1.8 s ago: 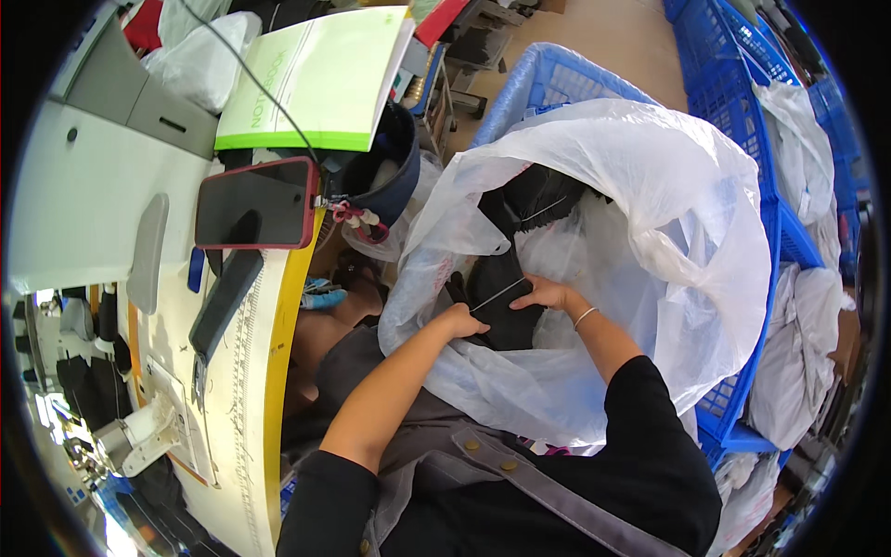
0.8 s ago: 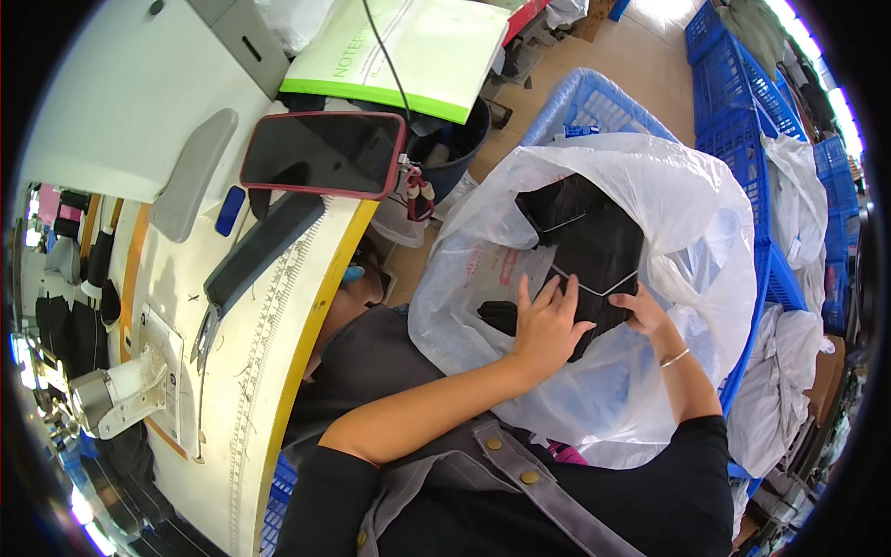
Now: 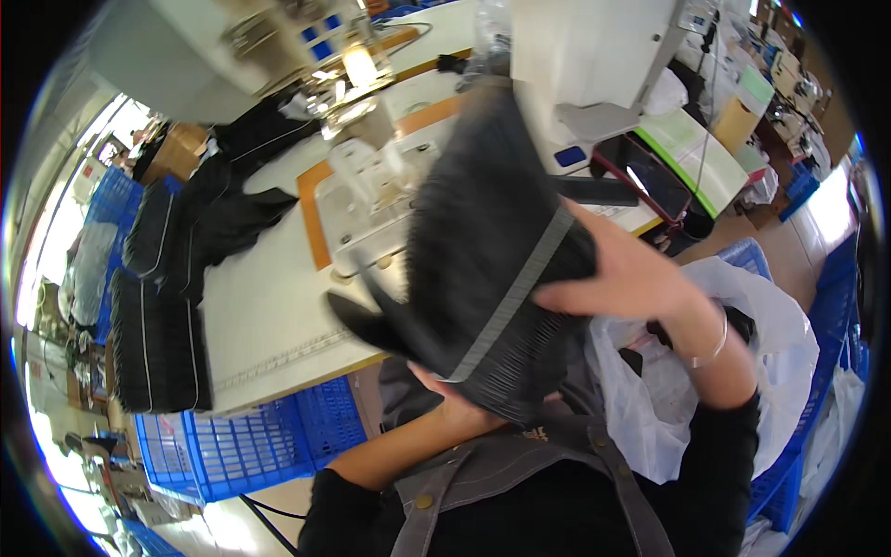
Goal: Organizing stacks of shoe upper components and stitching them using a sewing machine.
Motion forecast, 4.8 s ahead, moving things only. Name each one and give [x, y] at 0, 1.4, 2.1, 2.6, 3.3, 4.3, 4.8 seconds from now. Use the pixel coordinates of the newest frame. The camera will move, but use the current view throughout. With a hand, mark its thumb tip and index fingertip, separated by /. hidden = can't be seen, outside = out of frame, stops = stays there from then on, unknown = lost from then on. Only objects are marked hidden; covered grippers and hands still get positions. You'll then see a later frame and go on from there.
tied stack of black shoe upper pieces: [487, 258] [395, 240] [395, 237] [400, 240] [407, 240] [395, 239] [398, 244]
left hand: [537, 394]/[506, 336] [423, 309]/[355, 260] [438, 300]/[403, 217] [442, 297]/[396, 209] [425, 311]/[372, 191] [446, 326]/[424, 267] [434, 327]/[434, 297]
right hand: [543, 304]/[528, 224] [481, 321]/[478, 236] [458, 295]/[468, 204] [452, 293]/[467, 204] [444, 163]/[430, 154] [508, 319]/[507, 249] [504, 331]/[502, 271]

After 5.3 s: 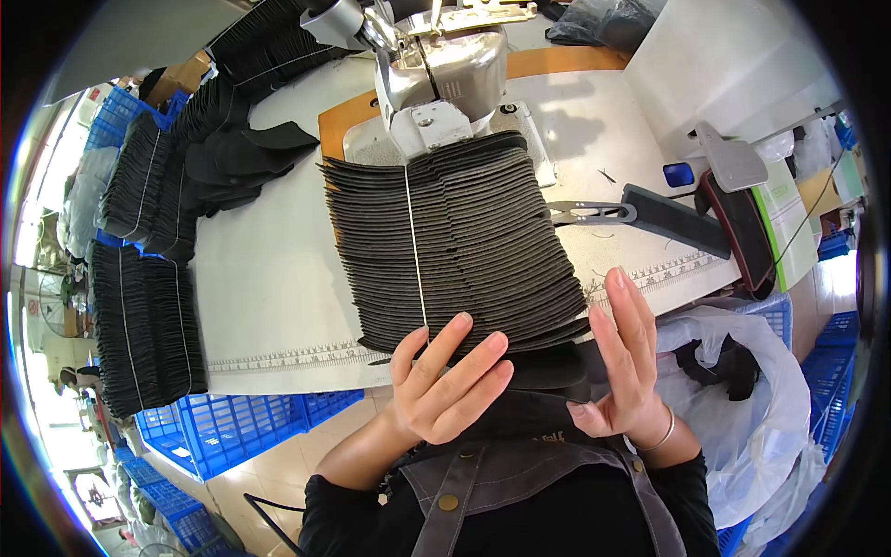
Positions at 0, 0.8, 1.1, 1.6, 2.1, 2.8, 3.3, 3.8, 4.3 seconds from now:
left hand: [494, 367]/[504, 362] [492, 375]/[502, 374] [490, 379]/[504, 377] [499, 384]/[522, 385] [511, 389]/[508, 372] [508, 382]/[510, 379] [506, 382]/[510, 375] [516, 398]/[512, 359] [523, 396]/[506, 363]
right hand: [566, 398]/[591, 302] [568, 411]/[588, 334] [570, 411]/[589, 335] [588, 420]/[594, 375] [578, 345]/[579, 306] [573, 360]/[580, 337] [576, 371]/[579, 356] [583, 325]/[575, 290] [569, 342]/[568, 319]

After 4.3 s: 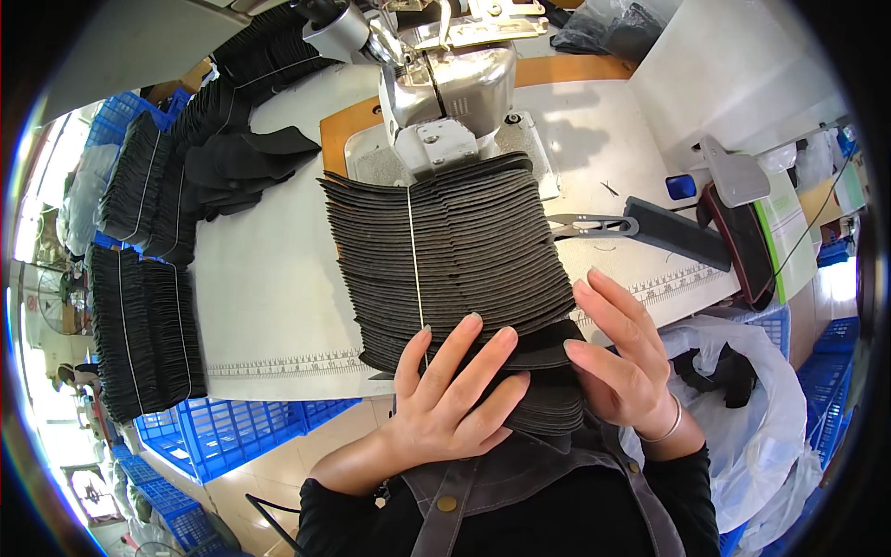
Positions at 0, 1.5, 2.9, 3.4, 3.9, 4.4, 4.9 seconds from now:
left hand: [523, 407]/[507, 376] [521, 402]/[525, 355] [508, 404]/[521, 359] [480, 396]/[515, 325] [485, 392]/[510, 333] [483, 394]/[507, 339] [488, 391]/[506, 339]
right hand: [570, 355]/[570, 336] [574, 331]/[565, 300] [569, 353]/[566, 337] [571, 358]/[564, 344] [569, 306]/[563, 273] [562, 318]/[566, 298] [561, 327]/[565, 311]

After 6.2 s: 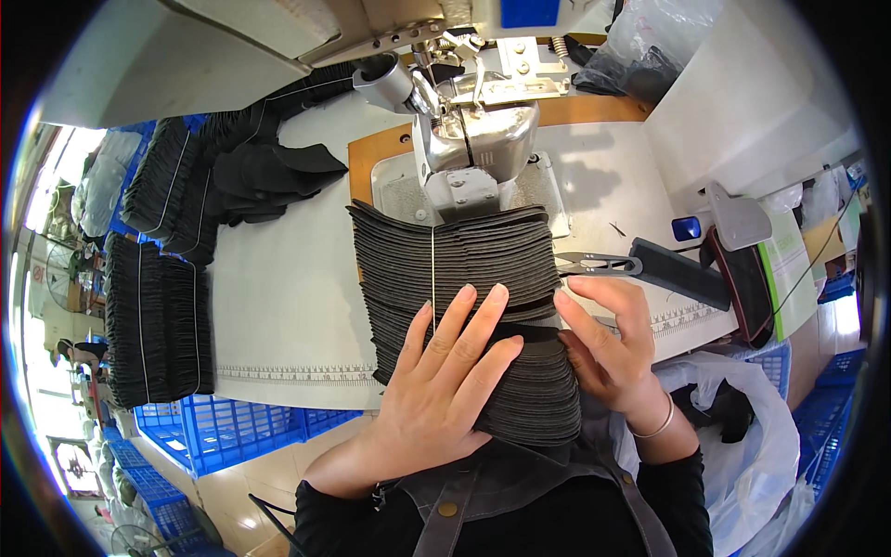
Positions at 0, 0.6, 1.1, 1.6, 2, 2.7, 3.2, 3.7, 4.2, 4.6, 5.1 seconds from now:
left hand: [488, 419]/[513, 342] [489, 416]/[512, 348] [495, 414]/[511, 350] [499, 417]/[506, 322] [502, 421]/[506, 324] [495, 418]/[506, 326] [494, 421]/[505, 325] [499, 421]/[504, 326] [504, 418]/[508, 301] [492, 420]/[509, 304] unknown
right hand: [567, 333]/[557, 297] [564, 346]/[560, 325] [565, 351]/[555, 336] [564, 364]/[552, 329] [567, 335]/[572, 282] [559, 343]/[559, 312] [560, 344]/[559, 315] [560, 347]/[559, 319] [553, 348]/[540, 308] [561, 333]/[563, 273] [558, 333]/[557, 289]

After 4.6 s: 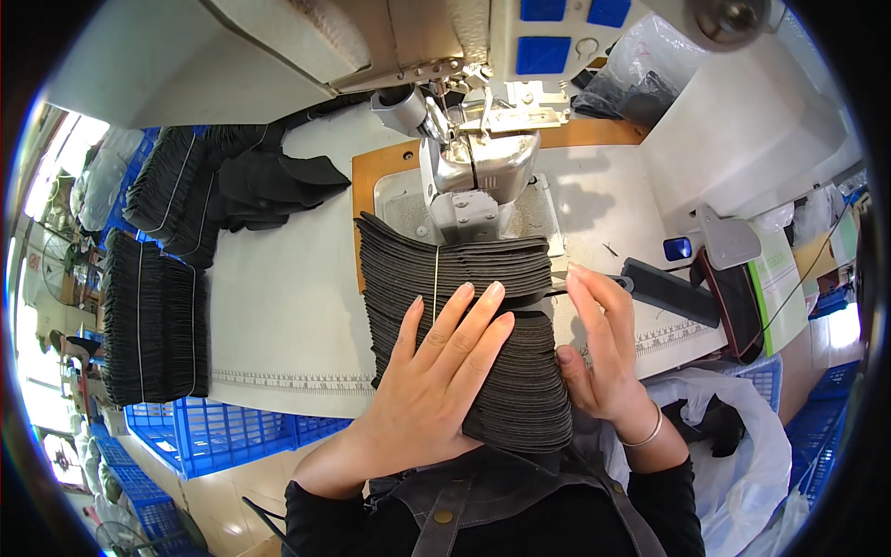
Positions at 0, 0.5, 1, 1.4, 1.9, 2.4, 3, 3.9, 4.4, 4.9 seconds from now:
right hand: [554, 347]/[557, 290] [551, 347]/[551, 306] [552, 350]/[550, 314] [552, 350]/[551, 314] [551, 324]/[544, 306] [551, 327]/[545, 305] stops

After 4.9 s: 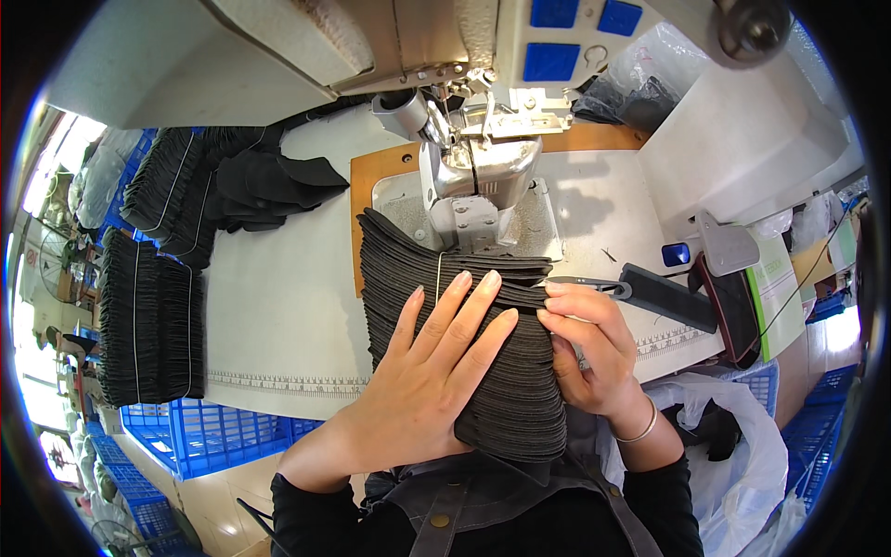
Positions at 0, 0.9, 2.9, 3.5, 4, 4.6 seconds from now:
tied stack of black shoe upper pieces: [464, 338] [464, 339] [642, 153] [662, 191] stops
right hand: [553, 335]/[546, 316] [554, 325]/[549, 288] [631, 203]/[646, 156] [662, 459]/[673, 452] [684, 423]/[709, 428] [690, 434]/[692, 434]

